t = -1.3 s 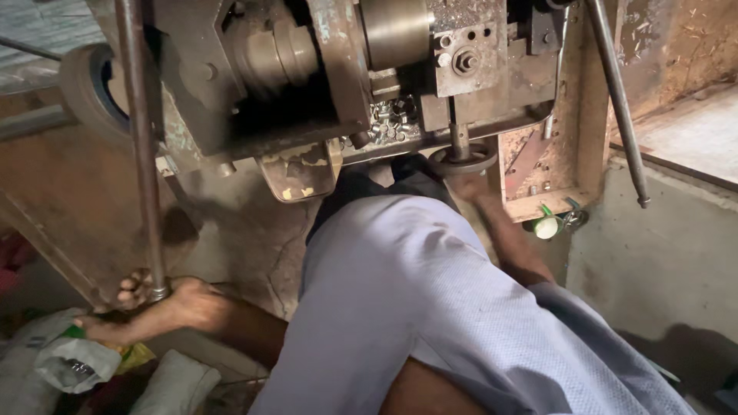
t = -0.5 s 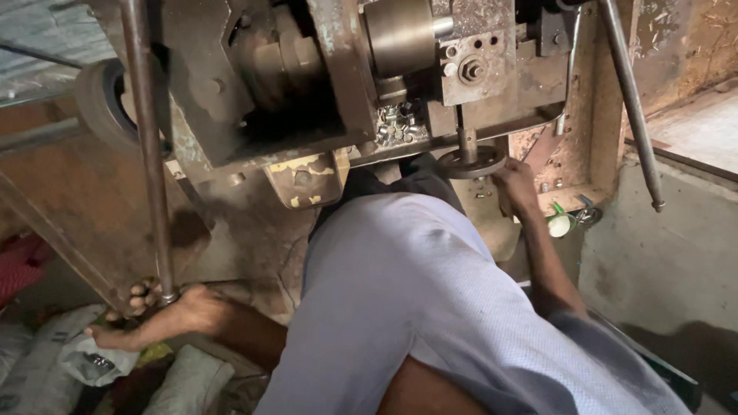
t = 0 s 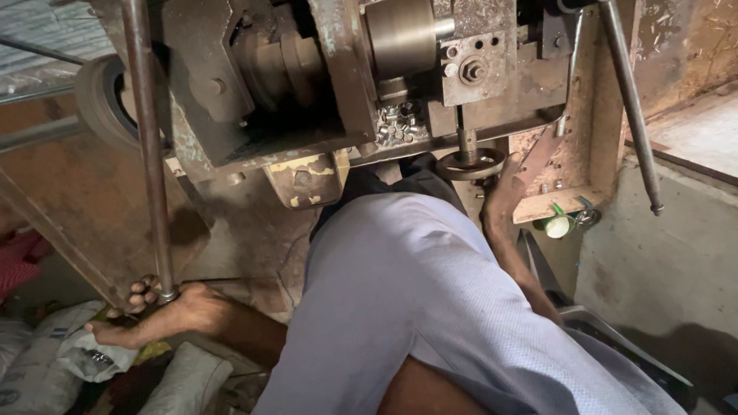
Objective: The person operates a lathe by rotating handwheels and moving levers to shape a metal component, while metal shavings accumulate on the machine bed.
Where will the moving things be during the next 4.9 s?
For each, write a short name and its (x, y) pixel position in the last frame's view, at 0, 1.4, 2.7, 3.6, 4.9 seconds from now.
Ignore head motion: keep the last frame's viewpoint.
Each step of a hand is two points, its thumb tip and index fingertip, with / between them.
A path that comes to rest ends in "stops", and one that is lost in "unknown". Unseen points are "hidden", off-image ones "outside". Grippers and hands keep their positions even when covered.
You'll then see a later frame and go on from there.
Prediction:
left hand: (90, 328)/(123, 308) (98, 322)/(127, 307) (92, 325)/(122, 306) (83, 328)/(123, 306) (212, 292)/(141, 319)
right hand: (510, 159)/(485, 162) (486, 179)/(478, 181) (519, 150)/(494, 176) (480, 165)/(467, 179) (456, 167)/(447, 161)

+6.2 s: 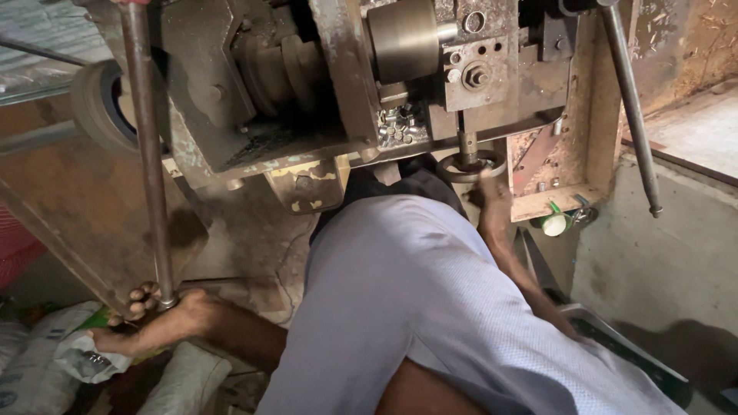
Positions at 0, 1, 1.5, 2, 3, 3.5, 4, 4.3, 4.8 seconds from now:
left hand: (90, 333)/(124, 316) (93, 338)/(127, 313) (92, 341)/(118, 309) (102, 348)/(83, 321) (92, 338)/(121, 313) (195, 298)/(100, 335) (93, 337)/(120, 316) (144, 329)/(139, 307) (163, 306)/(94, 334)
right hand: (473, 175)/(465, 181) (482, 168)/(472, 179) (457, 189)/(453, 191) (445, 193)/(437, 188) (521, 160)/(494, 182) (462, 177)/(463, 182) (448, 192)/(443, 195) (461, 169)/(455, 161) (439, 188)/(445, 175)

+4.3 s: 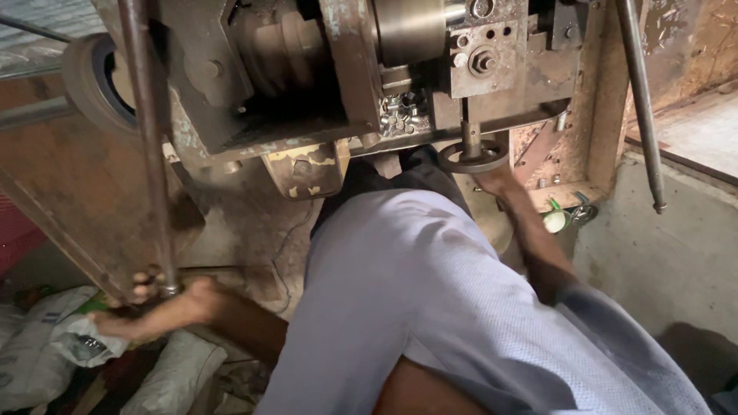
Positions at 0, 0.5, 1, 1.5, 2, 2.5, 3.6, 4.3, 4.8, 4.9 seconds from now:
left hand: (138, 314)/(133, 291) (158, 291)/(86, 317) (81, 324)/(112, 299) (77, 324)/(112, 301) (80, 321)/(109, 302) (191, 292)/(101, 324) (144, 303)/(102, 299) (77, 328)/(116, 301) (209, 292)/(115, 327) (204, 293)/(112, 327)
right hand: (462, 163)/(457, 155) (439, 182)/(446, 168) (519, 153)/(493, 183) (519, 149)/(498, 170) (486, 167)/(484, 176) (450, 178)/(442, 162) (524, 151)/(493, 179) (446, 164)/(445, 168) (466, 166)/(464, 166) (464, 163)/(464, 161)

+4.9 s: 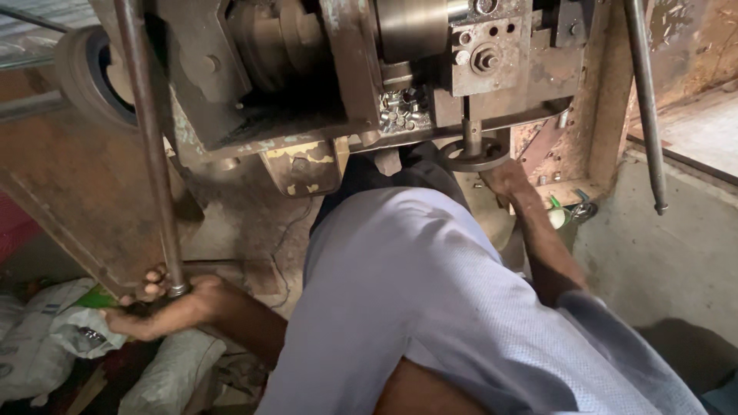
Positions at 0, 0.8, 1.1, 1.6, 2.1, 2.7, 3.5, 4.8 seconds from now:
left hand: (204, 287)/(111, 320) (77, 319)/(107, 294) (80, 317)/(108, 292) (84, 317)/(116, 290) (180, 288)/(106, 309) (108, 325)/(110, 300) (78, 314)/(111, 292) (116, 328)/(96, 294)
right hand: (467, 159)/(467, 157) (515, 153)/(487, 154) (526, 150)/(495, 171) (485, 162)/(470, 177) (455, 177)/(448, 189) (481, 177)/(472, 187) (523, 148)/(496, 175) (475, 161)/(468, 151)

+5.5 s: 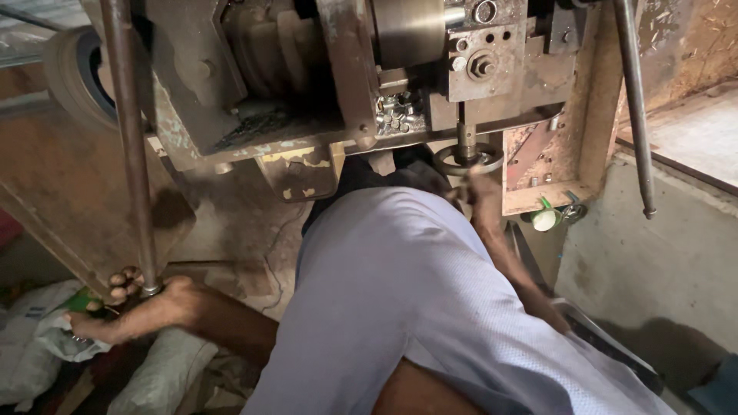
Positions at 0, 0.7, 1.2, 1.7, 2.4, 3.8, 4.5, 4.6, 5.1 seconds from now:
long steel lever: (135, 144) (131, 143) (137, 142) (136, 138) (133, 133) (134, 125) (138, 130) stops
left hand: (85, 328)/(67, 304) (92, 340)/(89, 300) (152, 296)/(83, 326) (67, 319)/(103, 299) (67, 322)/(102, 302) (68, 310)/(89, 295) (94, 327)/(96, 298) (147, 296)/(100, 312) (179, 282)/(77, 321)
right hand: (469, 168)/(456, 177) (474, 162)/(463, 168) (456, 192)/(449, 195) (437, 167)/(434, 157) (481, 157)/(462, 165) (480, 154)/(459, 175) (462, 162)/(461, 150) (468, 165)/(469, 149) (457, 162)/(461, 156)

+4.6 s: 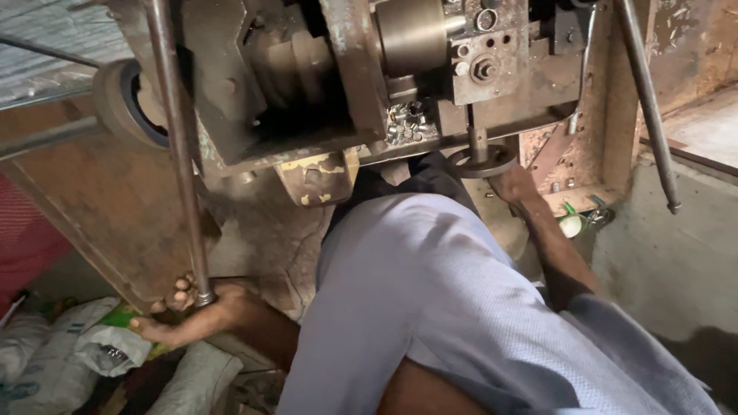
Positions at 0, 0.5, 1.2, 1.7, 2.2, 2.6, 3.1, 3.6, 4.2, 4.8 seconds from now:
long steel lever: (180, 150) (175, 151) (175, 155) (179, 158) (172, 159) (176, 163) stops
left hand: (182, 302)/(141, 317) (210, 289)/(120, 326) (115, 326)/(144, 302) (117, 326)/(143, 305) (210, 292)/(133, 326) (205, 297)/(113, 327) (113, 331)/(139, 308) (114, 333)/(136, 309) (109, 331)/(139, 310) (207, 303)/(124, 334)
right hand: (486, 172)/(487, 157) (475, 170)/(479, 164) (534, 153)/(508, 177) (449, 180)/(453, 177) (463, 177)/(461, 176) (458, 192)/(460, 188) (500, 174)/(484, 191) (536, 158)/(506, 170) (494, 173)/(487, 174) (460, 184)/(461, 190)

